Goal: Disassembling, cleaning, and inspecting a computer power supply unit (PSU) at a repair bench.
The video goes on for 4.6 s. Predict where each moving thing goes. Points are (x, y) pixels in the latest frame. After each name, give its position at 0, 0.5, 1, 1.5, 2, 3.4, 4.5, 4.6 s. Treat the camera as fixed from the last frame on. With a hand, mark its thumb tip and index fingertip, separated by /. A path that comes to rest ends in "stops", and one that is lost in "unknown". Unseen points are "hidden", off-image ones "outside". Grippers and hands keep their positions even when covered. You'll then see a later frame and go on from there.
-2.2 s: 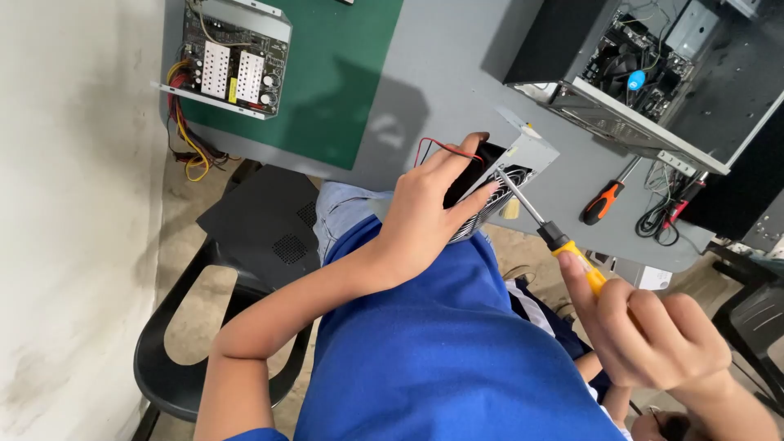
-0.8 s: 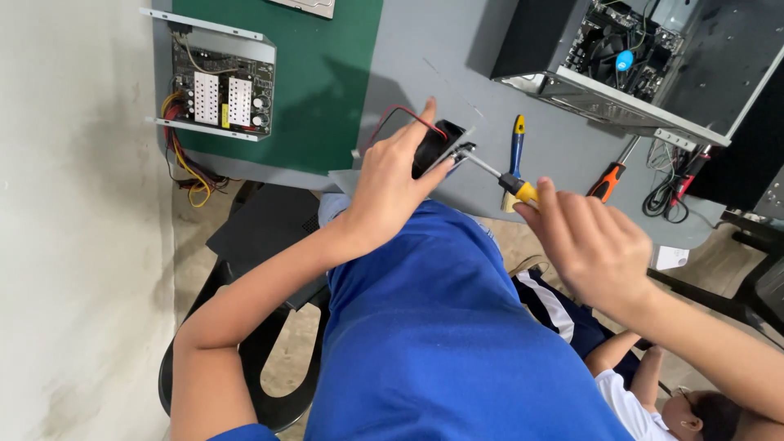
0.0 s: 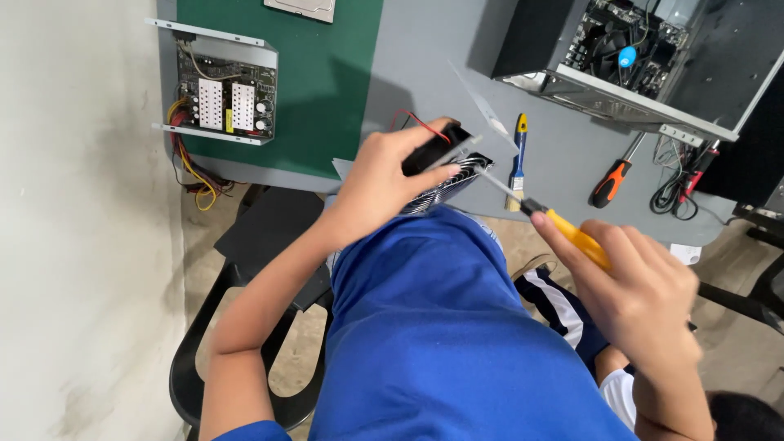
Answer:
gray PSU cover with fan: (451, 159) (452, 166) (446, 165) (434, 164) (433, 167) (475, 139) (487, 126) (491, 126)
yellow-handled screwdriver: (545, 218) (526, 218) (516, 209) (513, 208) (507, 211) (634, 200) (633, 123) (642, 125)
left hand: (457, 171)/(458, 126) (454, 161)/(453, 119) (450, 161)/(445, 120) (443, 164)/(436, 135) (441, 167)/(432, 141) (452, 149)/(442, 112) (436, 199)/(400, 153) (437, 202)/(407, 159)
right hand: (581, 229)/(540, 217) (539, 228)/(541, 213) (525, 213)/(520, 207) (529, 227)/(526, 201) (540, 223)/(508, 210) (659, 202)/(612, 173) (536, 189)/(542, 138) (541, 189)/(553, 134)

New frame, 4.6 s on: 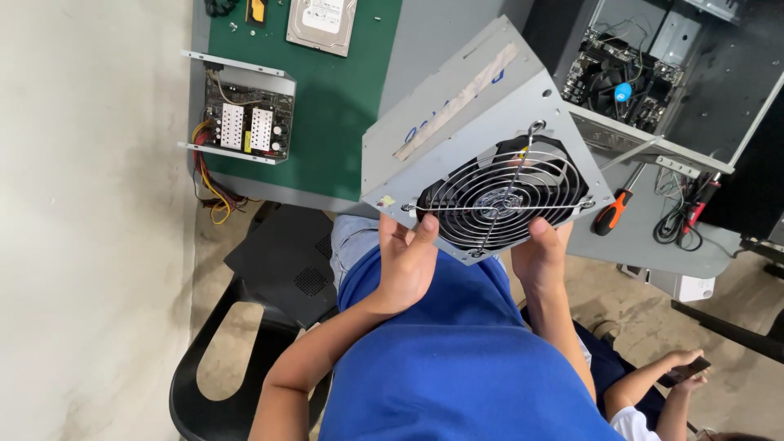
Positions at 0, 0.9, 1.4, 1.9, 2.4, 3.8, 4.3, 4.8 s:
gray PSU cover with fan: (486, 153) (509, 228) (478, 176) (492, 177) (479, 171) (341, 69) (431, 58) (433, 37)
yellow-handled screwdriver: (625, 156) (541, 139) (610, 122) (614, 166) (598, 158) hidden hidden hidden
left hand: (436, 223)/(409, 182) (495, 229)/(510, 208) (441, 219)/(433, 156) (443, 232)/(440, 171) (441, 228)/(426, 169) (330, 144)/(293, 89) (405, 143)/(388, 93) (429, 154)/(402, 108)
right hand: (533, 212)/(544, 162) (533, 203)/(519, 161) (540, 172)/(598, 119) (515, 196)/(597, 168) (501, 189)/(587, 152) (454, 80)/(458, 75) (430, 199)/(439, 183) (436, 173)/(439, 176)

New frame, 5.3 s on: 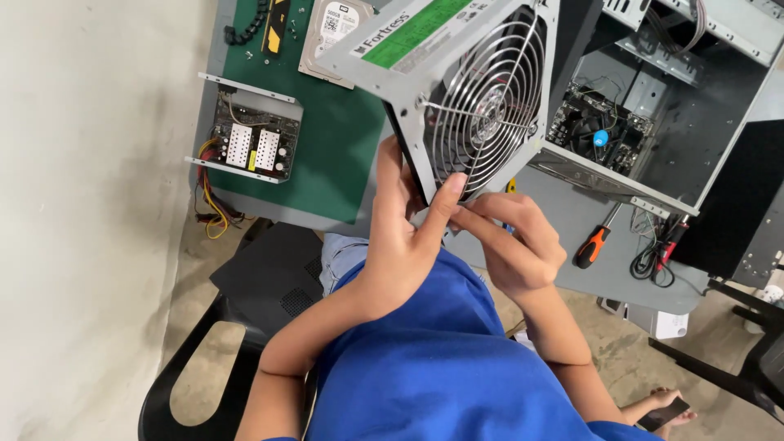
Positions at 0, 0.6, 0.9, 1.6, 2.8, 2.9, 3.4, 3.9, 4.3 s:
gray PSU cover with fan: (466, 98) (477, 125) (504, 158) (423, 136) (452, 123) (454, 127) (456, 124) (440, 128) (431, 111)
yellow-handled screwdriver: hidden hidden hidden hidden (551, 227) (552, 228) (513, 245) (484, 217) (478, 211)
left hand: (455, 179)/(428, 131) (456, 185)/(439, 142) (467, 195)/(449, 155) (387, 223)/(376, 170) (430, 187)/(411, 118) (431, 186)/(410, 118) (416, 163)/(414, 134) (421, 162)/(408, 147) (429, 159)/(406, 142)
right hand: (476, 214)/(461, 208) (471, 213)/(464, 232) (480, 240)/(474, 245) (450, 106)/(458, 122) (584, 212)/(548, 213) (585, 220)/(547, 214) (522, 251)/(503, 235) (537, 217)/(501, 191) (484, 225)/(506, 222)

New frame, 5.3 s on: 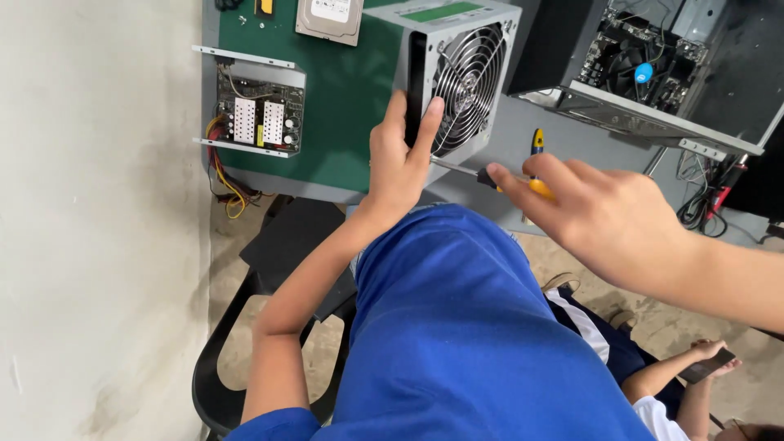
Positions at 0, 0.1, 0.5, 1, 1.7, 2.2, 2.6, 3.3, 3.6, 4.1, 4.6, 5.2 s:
gray PSU cover with fan: (453, 80) (464, 82) (442, 57) (342, 40) outside (459, 3) (447, 4) (515, 21) (500, 7) outside outside (495, 101)
yellow-handled screwdriver: (505, 181) (500, 181) (512, 181) (519, 186) (579, 161) (509, 167) (596, 199) (610, 152) (581, 139) (606, 148) (538, 188) (553, 187)
left hand: (437, 106)/(421, 126) (440, 107)/(418, 128) (429, 114)/(403, 113) (343, 121)/(358, 137) (386, 13)/(377, 3) (439, 39)/(410, 61) (417, 40)/(401, 39) (472, 15)/(444, 65) (456, 13)/(444, 40) (444, 24)/(423, 52) outside/(408, 11) (444, 83)/(435, 79)
right hand: (536, 192)/(501, 173) (542, 185)/(488, 174) (512, 207)/(504, 166) (466, 196)/(437, 217) (496, 214)/(481, 159) (519, 198)/(495, 165) (496, 178)/(505, 180) (533, 164)/(524, 133) (519, 176)/(515, 151) (504, 140)/(509, 156) (498, 166)/(492, 179) (537, 192)/(549, 177)

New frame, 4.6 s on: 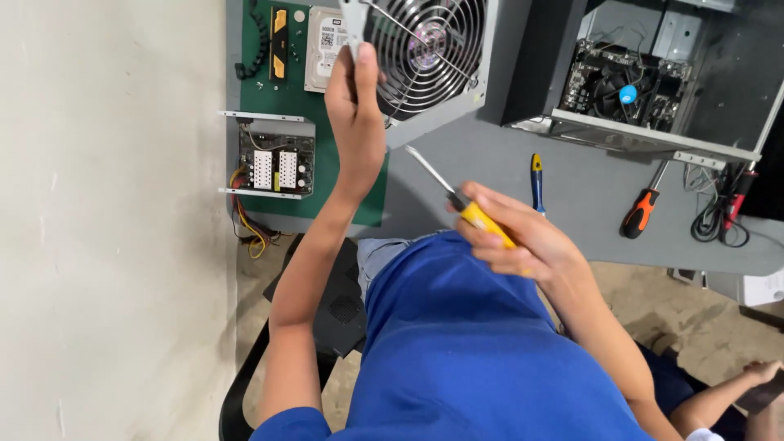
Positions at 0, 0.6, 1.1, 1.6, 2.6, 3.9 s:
gray PSU cover with fan: (423, 59) (476, 135) (465, 192) (510, 192) (458, 169) (467, 169)
yellow-handled screwdriver: (470, 211) (545, 208) (594, 199) (623, 191) stops
blue and yellow paintbrush: (538, 190) (538, 190) (538, 190) (615, 198) (652, 285) (636, 323)
left hand: (364, 56)/(380, 74) (425, 125)/(422, 121) (458, 200)/(466, 195) (491, 212)/(501, 195) (416, 182)/(450, 163) (488, 237)/(473, 203)
right hand: (476, 193)/(472, 205) (537, 213)/(547, 198) (572, 211)/(583, 198) (568, 204)/(570, 196) (552, 203)/(555, 192) (533, 208)/(534, 204)

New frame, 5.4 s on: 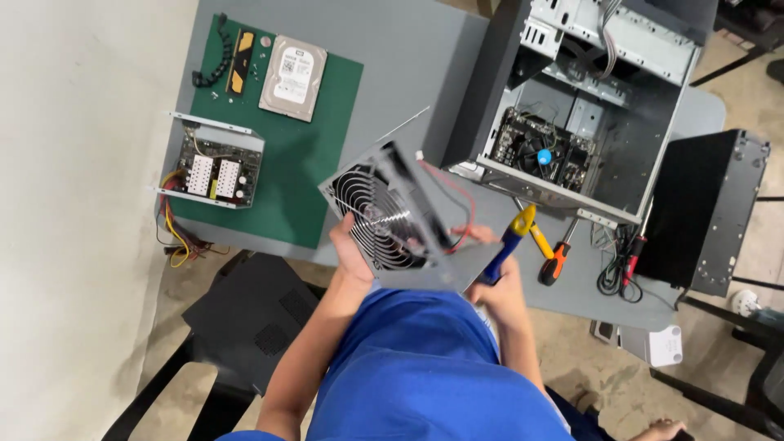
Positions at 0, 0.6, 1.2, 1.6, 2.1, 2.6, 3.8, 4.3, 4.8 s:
gray PSU cover with fan: (398, 220) (431, 173) (442, 216) (432, 228) (438, 232) (381, 202) (401, 225) (509, 243) (524, 262)
blue and yellow paintbrush: (506, 249) (461, 288) (564, 234) (488, 259) (524, 277) (525, 228) (476, 219) stops
PSU base with circuit board and wires: (217, 164) (217, 164) (217, 164) (217, 164) (217, 164) (217, 164) (217, 164) (227, 165) (382, 199)
left hand: (354, 217)/(382, 201) (380, 148)/(442, 135) (382, 184)/(419, 181) (385, 197)/(421, 194) (392, 209)/(420, 206) (341, 201)/(366, 193) (253, 208)/(233, 177) (217, 199)/(224, 202) (368, 234)/(377, 232)
right hand: (474, 291)/(478, 229) (472, 256)/(456, 261) (520, 199)/(528, 189) (457, 228)/(461, 216) (479, 249)/(482, 242) (499, 237)/(510, 236) (423, 260)/(430, 254) (528, 281)/(542, 279) (538, 301)/(553, 299)

